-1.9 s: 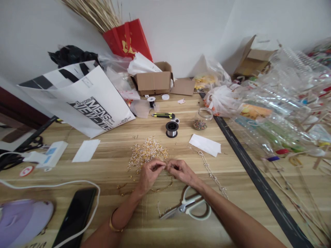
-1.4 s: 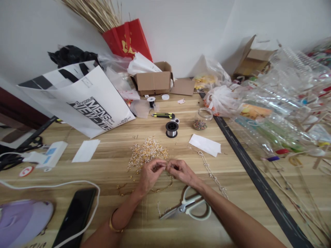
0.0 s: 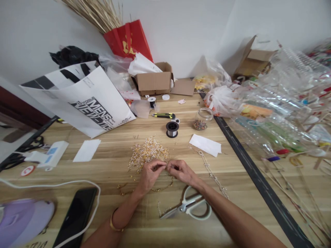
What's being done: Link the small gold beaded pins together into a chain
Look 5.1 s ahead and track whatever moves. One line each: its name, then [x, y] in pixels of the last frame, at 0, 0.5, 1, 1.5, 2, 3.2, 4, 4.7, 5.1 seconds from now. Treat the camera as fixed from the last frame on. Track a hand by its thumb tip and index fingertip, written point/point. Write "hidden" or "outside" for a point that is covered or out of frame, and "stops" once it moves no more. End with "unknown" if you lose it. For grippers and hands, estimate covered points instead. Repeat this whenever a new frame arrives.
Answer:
left hand: [166, 167]/[167, 166] [166, 167]/[168, 167] [165, 166]/[167, 166] [165, 166]/[167, 166] [165, 167]/[168, 165] [165, 166]/[168, 166] [164, 167]/[166, 167] [164, 165]/[165, 162] [170, 173]/[168, 167]
right hand: [169, 170]/[170, 174] [169, 170]/[171, 174] [169, 170]/[171, 174] [169, 170]/[170, 174] [169, 170]/[171, 174] [166, 168]/[169, 171] stops

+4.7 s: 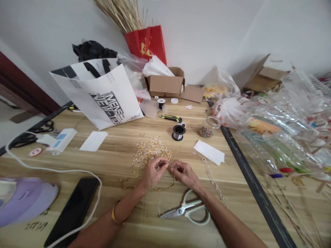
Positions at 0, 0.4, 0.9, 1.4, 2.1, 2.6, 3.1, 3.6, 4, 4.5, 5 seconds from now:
gold beaded pin chain: [159, 189] [158, 190] [158, 190] [158, 191] [158, 185] stops
left hand: [168, 165]/[169, 163] [174, 174]/[172, 168] [173, 172]/[172, 173] [172, 171]/[171, 174] [172, 168]/[169, 170] [170, 164]/[170, 167] [168, 164]/[167, 165] [168, 163]/[167, 164] [168, 163]/[166, 164] [169, 162]/[167, 164] [170, 166]/[170, 168]
right hand: [170, 169]/[172, 172] [171, 168]/[173, 171] [171, 168]/[172, 171] [172, 167]/[172, 169] [174, 168]/[170, 168] [175, 167]/[173, 168] [174, 168]/[173, 170] [176, 167]/[173, 169] [177, 165]/[174, 167] [176, 167]/[173, 170] [175, 167]/[170, 167]

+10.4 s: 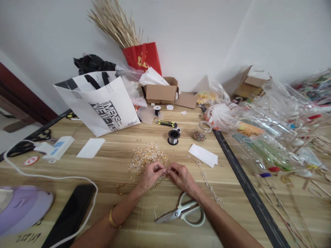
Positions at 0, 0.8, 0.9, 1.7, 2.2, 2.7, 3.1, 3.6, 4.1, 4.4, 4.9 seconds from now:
right hand: [168, 171]/[167, 175] [167, 174]/[164, 176] [167, 174]/[163, 176] [168, 169]/[165, 170] [166, 174]/[166, 170] [167, 172]/[167, 169] [166, 171]/[165, 171] [167, 169]/[168, 173] [169, 167]/[171, 170] [170, 166]/[171, 170] [170, 169]/[168, 172]

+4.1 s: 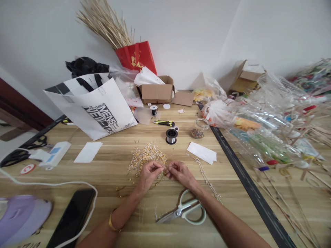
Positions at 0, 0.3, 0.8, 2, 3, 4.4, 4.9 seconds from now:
gold beaded pin chain: [155, 184] [155, 184] [155, 184] [154, 185] [152, 190] [154, 185] [156, 185]
left hand: [164, 168]/[162, 169] [164, 167]/[162, 169] [165, 168]/[163, 170] [166, 171]/[167, 171] [167, 174]/[168, 175] [167, 173]/[166, 169] [163, 166]/[162, 167]

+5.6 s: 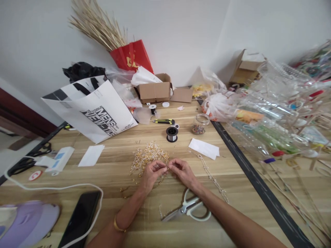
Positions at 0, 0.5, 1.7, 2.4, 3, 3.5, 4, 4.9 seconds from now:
left hand: [168, 169]/[165, 168] [167, 171]/[166, 166] [168, 174]/[168, 168] [169, 173]/[172, 175] [166, 166]/[166, 168] [165, 165]/[165, 169] [162, 162]/[161, 167] [154, 158]/[156, 164]

